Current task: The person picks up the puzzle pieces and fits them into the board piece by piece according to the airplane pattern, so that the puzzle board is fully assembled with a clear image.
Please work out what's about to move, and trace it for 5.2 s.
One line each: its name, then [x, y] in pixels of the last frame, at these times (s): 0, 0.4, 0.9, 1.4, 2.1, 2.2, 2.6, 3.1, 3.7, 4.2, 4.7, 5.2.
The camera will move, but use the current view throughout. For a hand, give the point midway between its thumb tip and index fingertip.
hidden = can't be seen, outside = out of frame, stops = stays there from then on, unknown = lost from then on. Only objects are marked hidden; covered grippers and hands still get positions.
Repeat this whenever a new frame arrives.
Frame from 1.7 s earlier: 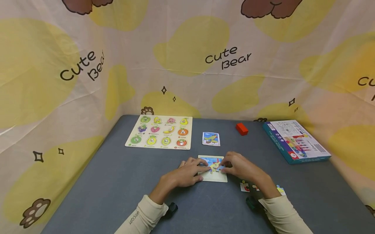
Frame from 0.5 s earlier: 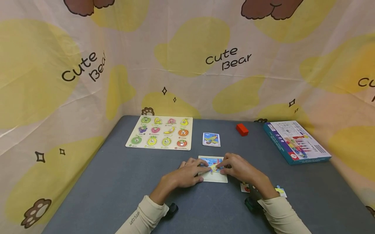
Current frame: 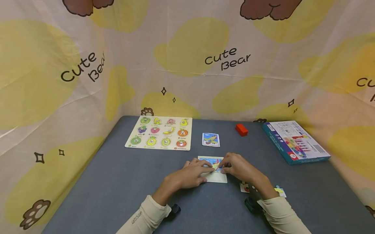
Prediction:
white and red jigsaw piece: [245, 188] [245, 188] [245, 188] [245, 188] [242, 186] [240, 185] [227, 178] [210, 175] [204, 174] stops
left hand: [209, 175] [212, 176] [212, 176] [212, 176] [206, 174] [204, 173] stops
right hand: [218, 171] [220, 171] [236, 182] [244, 192] [241, 190] [239, 189] [226, 182] [210, 176] [205, 177] [203, 176] [203, 177] [215, 176]

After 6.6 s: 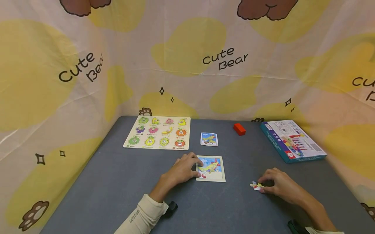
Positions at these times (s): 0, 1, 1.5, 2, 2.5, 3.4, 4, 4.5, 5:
yellow, red and white jigsaw piece: [257, 186] [232, 178] [212, 174] [210, 174] stops
right hand: [256, 189] [231, 180] [212, 177] [209, 177] stops

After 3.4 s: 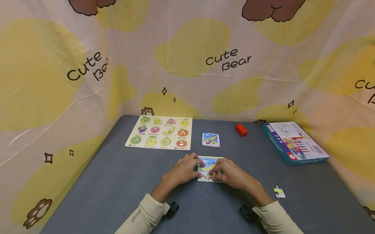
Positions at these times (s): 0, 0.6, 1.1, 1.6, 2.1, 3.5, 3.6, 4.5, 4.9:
yellow, blue and white jigsaw piece: [279, 192] [279, 192] [279, 192] [279, 192] [279, 192] [280, 192] [280, 192] [269, 185] [244, 177]
right hand: [208, 178] [209, 177] [208, 177] [210, 177] [213, 178] [278, 193] [279, 194] [268, 189] [242, 180]

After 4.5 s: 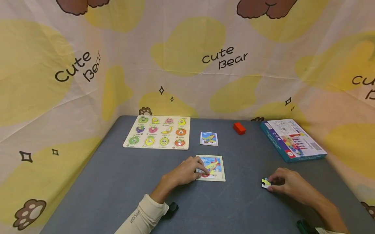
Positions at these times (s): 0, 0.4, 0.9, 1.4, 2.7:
yellow, blue and white jigsaw piece: [267, 183] [242, 175] [221, 174] [217, 174] [217, 174]
right hand: [266, 187] [240, 178] [221, 176] [217, 175] [215, 176]

